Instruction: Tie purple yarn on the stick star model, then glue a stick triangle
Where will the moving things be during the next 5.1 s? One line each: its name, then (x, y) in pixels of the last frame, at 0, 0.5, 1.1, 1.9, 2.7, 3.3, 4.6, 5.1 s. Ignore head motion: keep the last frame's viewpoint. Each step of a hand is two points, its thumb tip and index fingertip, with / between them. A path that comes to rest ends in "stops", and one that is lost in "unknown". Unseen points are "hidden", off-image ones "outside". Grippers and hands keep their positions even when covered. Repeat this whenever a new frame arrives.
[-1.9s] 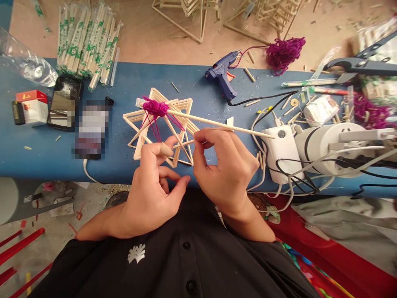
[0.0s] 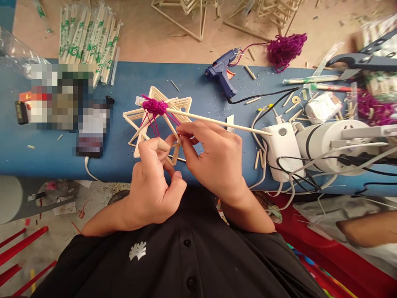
stick star model with purple yarn and handle: (161, 127) (160, 128) (161, 135) (165, 137) (168, 138) (166, 141) (171, 138) (172, 139)
thin pale thread: hidden hidden hidden (198, 176) (226, 187) (227, 198) (191, 178) (189, 183)
left hand: (175, 174)/(170, 155) (178, 168)/(176, 149) (175, 164)/(178, 148) (177, 168)/(181, 155) (175, 164)/(185, 154) (171, 166)/(181, 158) (184, 170)/(178, 155) (181, 166)/(164, 165)
right hand: (187, 133)/(175, 130) (192, 133)/(178, 132) (192, 144)/(180, 140) (218, 174)/(212, 166) outside/(307, 232) (394, 286)/(321, 265) (193, 173)/(197, 174) (191, 176)/(196, 180)

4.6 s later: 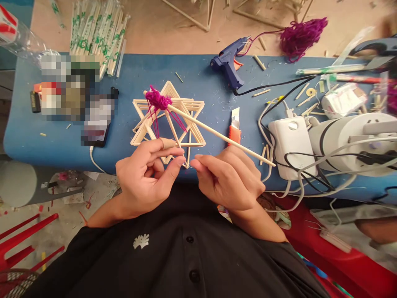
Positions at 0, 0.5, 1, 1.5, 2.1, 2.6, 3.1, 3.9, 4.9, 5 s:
left hand: (181, 158)/(175, 142) (177, 152)/(160, 149) (169, 148)/(171, 141) (181, 154)/(176, 144) (196, 169)/(187, 141) (197, 170)/(190, 139) (178, 167)/(179, 148) (180, 169)/(186, 146) (179, 170)/(183, 140) (179, 172)/(184, 141)
right hand: (190, 161)/(194, 161) (188, 164)/(192, 167) (207, 144)/(207, 142) (216, 146)/(208, 143) (215, 147)/(210, 141) (208, 151)/(208, 145) (204, 147)/(203, 145) (205, 148)/(203, 145) (196, 146)/(194, 148) (195, 145)/(194, 148)

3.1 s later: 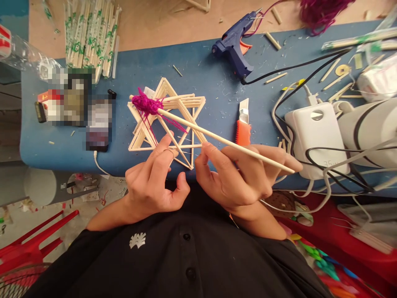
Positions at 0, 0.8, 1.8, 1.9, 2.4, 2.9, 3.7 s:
stick star model with purple yarn and handle: (167, 123) (168, 122) (169, 122) (168, 123) (166, 123) (164, 123) (153, 137)
left hand: (179, 172)/(178, 152) (182, 174)/(185, 149) (181, 176)/(182, 143) (180, 177)/(183, 144) (168, 183)/(170, 152) (165, 187)/(168, 151) (171, 164)/(160, 150)
right hand: (206, 149)/(204, 148) (207, 151)/(204, 148) (197, 148)/(195, 151) (196, 147)/(194, 151) (189, 145)/(187, 145) (184, 141)/(180, 142) (184, 156)/(174, 152)

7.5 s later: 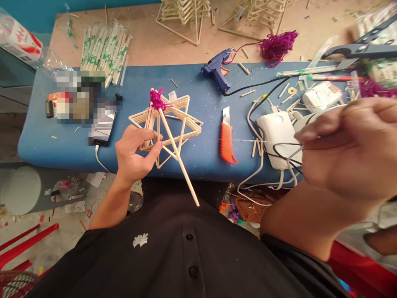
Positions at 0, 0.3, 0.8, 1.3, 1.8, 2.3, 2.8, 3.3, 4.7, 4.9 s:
thin pale thread: hidden (199, 157) (208, 183) (189, 160) (189, 163) (200, 158) (219, 150) (199, 148) (191, 137) (192, 140)
left hand: (160, 141)/(160, 142) (161, 140)/(161, 141) (159, 141)/(162, 135) (159, 161)/(162, 161) (173, 161)/(183, 155) (180, 155)/(183, 145) (176, 153)/(184, 143) (181, 151)/(184, 138) (186, 151)/(187, 141) (186, 149)/(186, 139)

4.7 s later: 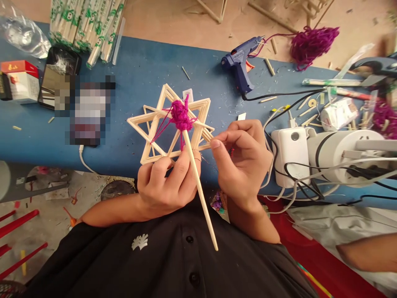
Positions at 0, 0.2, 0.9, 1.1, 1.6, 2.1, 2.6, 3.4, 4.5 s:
stick star model with purple yarn and handle: (172, 129) (172, 128) (175, 134) (171, 135) (164, 135) (164, 136) (162, 135) (158, 139) (159, 134)
thin pale thread: (206, 154) (206, 157) hidden hidden hidden hidden (187, 206) (193, 192) (198, 159)
left hand: (195, 166)/(199, 156) (195, 163)/(199, 154) (184, 159)/(192, 151) (178, 160)/(182, 155) (177, 162)/(180, 155) (176, 165)/(184, 158) (174, 166)/(178, 162) (172, 168)/(176, 167) (189, 174)/(190, 158)
right hand: (211, 139)/(211, 142) (214, 139)/(214, 141) (204, 145)/(200, 147) (196, 152)/(193, 157) (186, 155)/(186, 159) (184, 154)/(184, 153) (181, 150)/(173, 149) (189, 139)/(182, 143) (233, 132)/(223, 149)

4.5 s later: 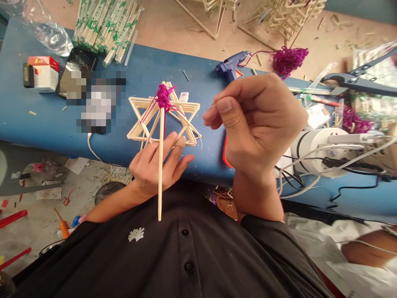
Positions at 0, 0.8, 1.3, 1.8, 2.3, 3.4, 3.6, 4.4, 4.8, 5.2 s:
thin pale thread: (196, 123) (189, 126) (198, 122) (219, 111) (230, 119) (213, 150) (211, 153) (225, 148) (208, 132) (184, 139)
left hand: (187, 157)/(189, 138) (178, 148)/(172, 164) (192, 150)/(184, 136) (185, 151)/(178, 135) (175, 145)/(183, 137) (181, 155)/(184, 143) (175, 153)/(187, 142) (174, 152)/(178, 143) stops
right hand: (221, 99)/(214, 110) (211, 94)/(208, 106) (247, 80)/(238, 90) outside/(321, 55) outside/(362, 50) (241, 141)/(233, 137) (232, 143)/(233, 137) (291, 137)/(319, 135) (237, 116)/(240, 109) (194, 125)/(192, 125)

